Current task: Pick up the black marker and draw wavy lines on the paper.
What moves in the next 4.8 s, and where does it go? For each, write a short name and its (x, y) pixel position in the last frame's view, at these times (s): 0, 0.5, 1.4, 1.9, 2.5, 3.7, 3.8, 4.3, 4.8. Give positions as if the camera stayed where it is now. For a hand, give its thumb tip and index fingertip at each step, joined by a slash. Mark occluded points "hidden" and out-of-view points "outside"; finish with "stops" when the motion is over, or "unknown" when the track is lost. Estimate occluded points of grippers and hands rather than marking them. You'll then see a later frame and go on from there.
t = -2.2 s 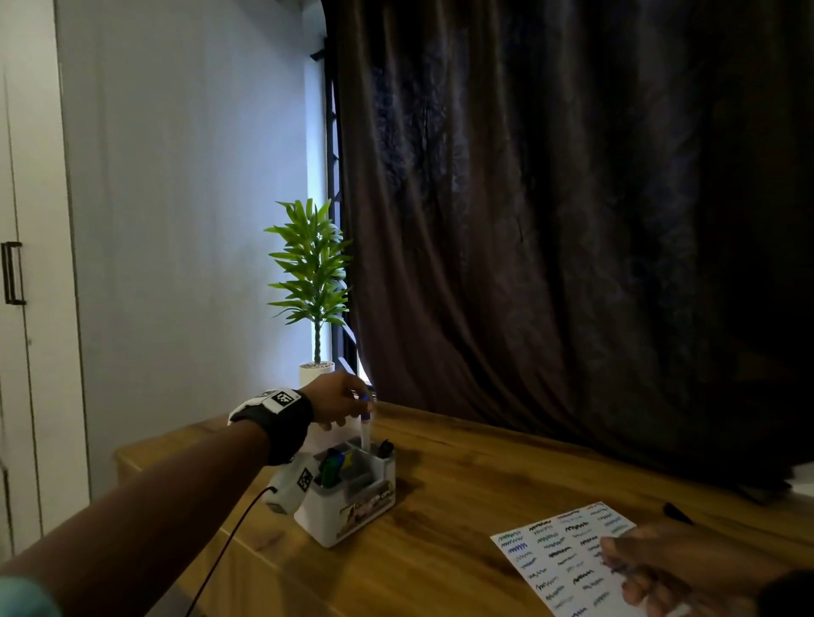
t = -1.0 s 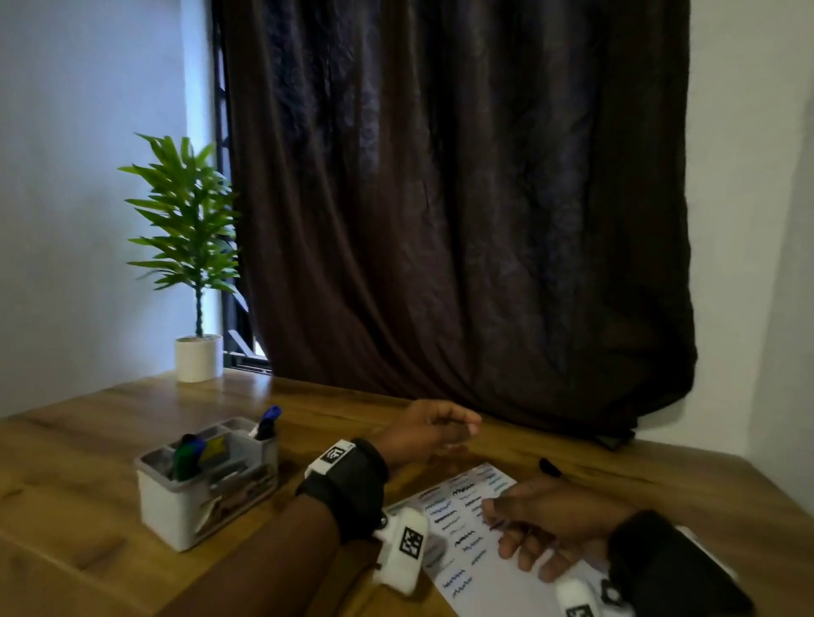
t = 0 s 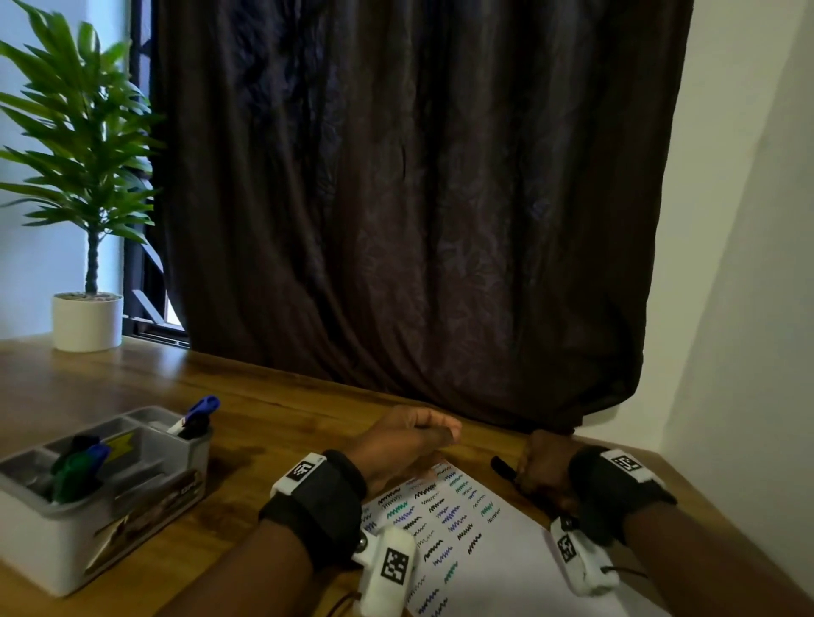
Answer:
black marker: (515, 480) (503, 457) (518, 473) (520, 480) (522, 488) (514, 488) (503, 487) (493, 511) (494, 512)
left hand: (456, 433)/(461, 425) (469, 446)/(474, 450) (481, 467)/(484, 470) (480, 475)/(483, 476) (464, 459)/(464, 475) (448, 460)/(447, 481) stops
right hand: (513, 491)/(530, 483) (481, 466)/(479, 473) (482, 473)/(480, 487) (481, 478)/(476, 488) (508, 486)/(504, 496) (480, 490)/(473, 495) (471, 499)/(465, 502) (470, 522)/(466, 526) (467, 522)/(464, 526)

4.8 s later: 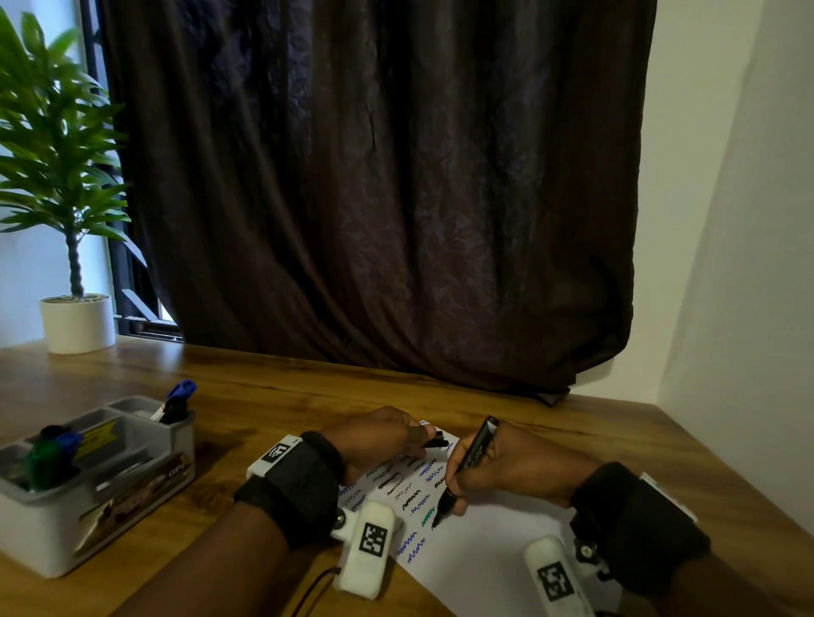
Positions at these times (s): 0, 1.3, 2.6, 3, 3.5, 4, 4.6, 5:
black marker: (467, 468) (472, 459) (493, 399) (474, 405) (457, 410) (458, 416) (452, 422) (454, 414)
left hand: (432, 427)/(434, 446) (432, 428)/(433, 445) (435, 403)/(442, 409) (432, 397)/(442, 405) (433, 396)/(445, 405) (430, 403)/(444, 406) (435, 412)/(448, 419) (438, 403)/(450, 412)
right hand: (450, 482)/(450, 487) (456, 473)/(456, 477) (501, 385)/(491, 397) (489, 403)/(478, 398) (465, 412)/(457, 401) (474, 409)/(466, 428) (464, 433)/(457, 418) (463, 420)/(458, 412)

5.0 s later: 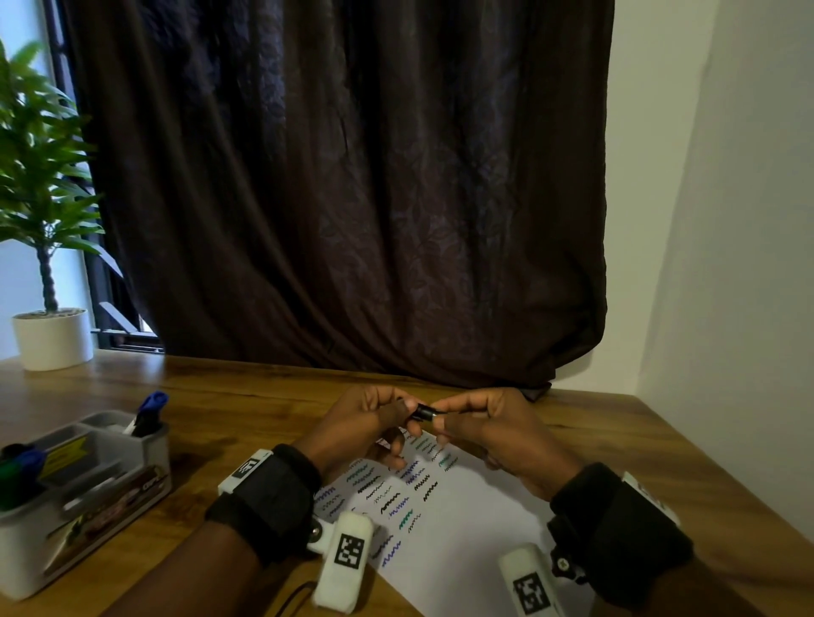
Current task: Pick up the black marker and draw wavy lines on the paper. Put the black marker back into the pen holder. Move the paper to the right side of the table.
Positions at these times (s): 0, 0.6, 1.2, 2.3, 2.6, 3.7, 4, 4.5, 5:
black marker: (427, 413) (410, 403) (389, 414) (100, 350) (121, 378) (130, 408) stops
white paper with wavy lines: (452, 528) (452, 528) (452, 528) (452, 528) (452, 528) (452, 528) outside outside outside
left hand: (414, 403)/(426, 411) (399, 384)/(405, 392) (373, 380)/(379, 364) (90, 318)/(84, 298) (116, 355)/(124, 337) (318, 443)/(325, 432) (467, 558)/(461, 513) outside/(593, 589) outside/(585, 591)
right hand: (438, 419)/(434, 411) (433, 425)/(433, 450) (424, 466)/(430, 481) (408, 485)/(409, 496) (412, 490)/(412, 501) (457, 496)/(446, 491) outside/(561, 608) outside outside

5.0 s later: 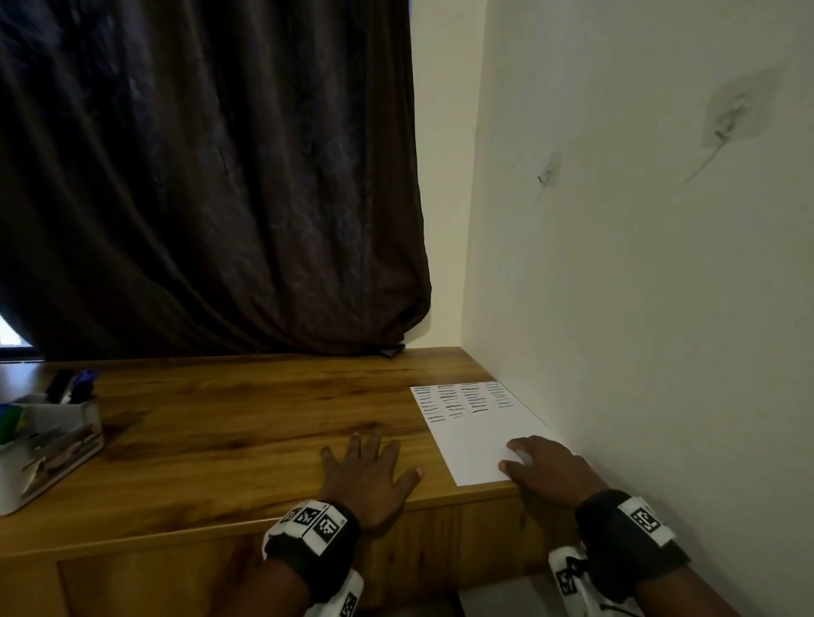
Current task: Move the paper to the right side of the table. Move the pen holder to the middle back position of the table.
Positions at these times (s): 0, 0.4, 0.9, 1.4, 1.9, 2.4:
gray plastic pen holder: (42, 450) (42, 450) (42, 450) (42, 450) (5, 450) (13, 447)
left hand: (420, 469)/(396, 439) (418, 470)/(394, 439) (402, 462)/(398, 455) (145, 475)/(154, 468) (2, 502)/outside (20, 478)/outside
right hand: (500, 459)/(510, 438) (500, 459)/(510, 438) (422, 459)/(419, 453) (260, 459)/(264, 461) (108, 388)/(113, 401) (82, 390)/(70, 404)

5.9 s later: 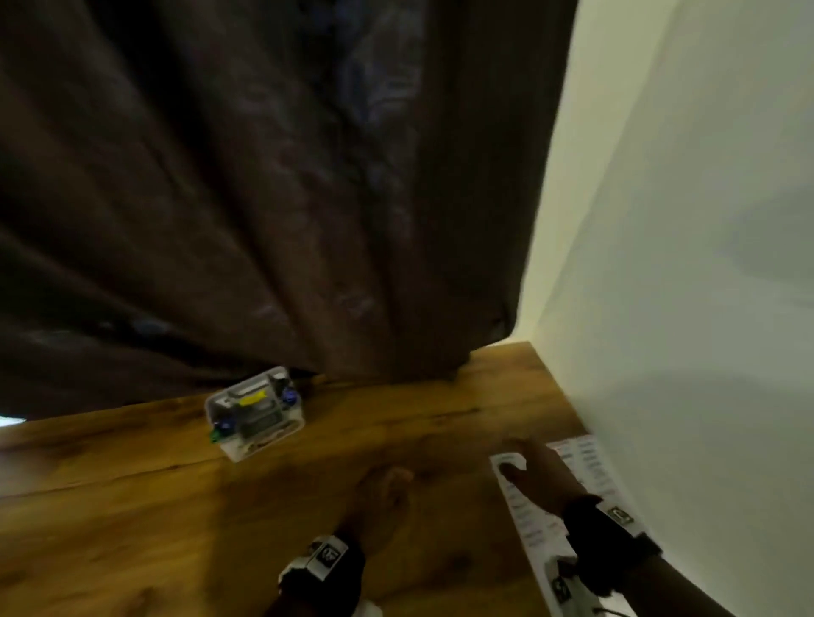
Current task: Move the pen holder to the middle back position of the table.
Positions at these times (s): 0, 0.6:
left hand: (407, 493)/(413, 486) (491, 500)/(461, 445)
right hand: (495, 462)/(494, 447) (577, 530)/(592, 485)

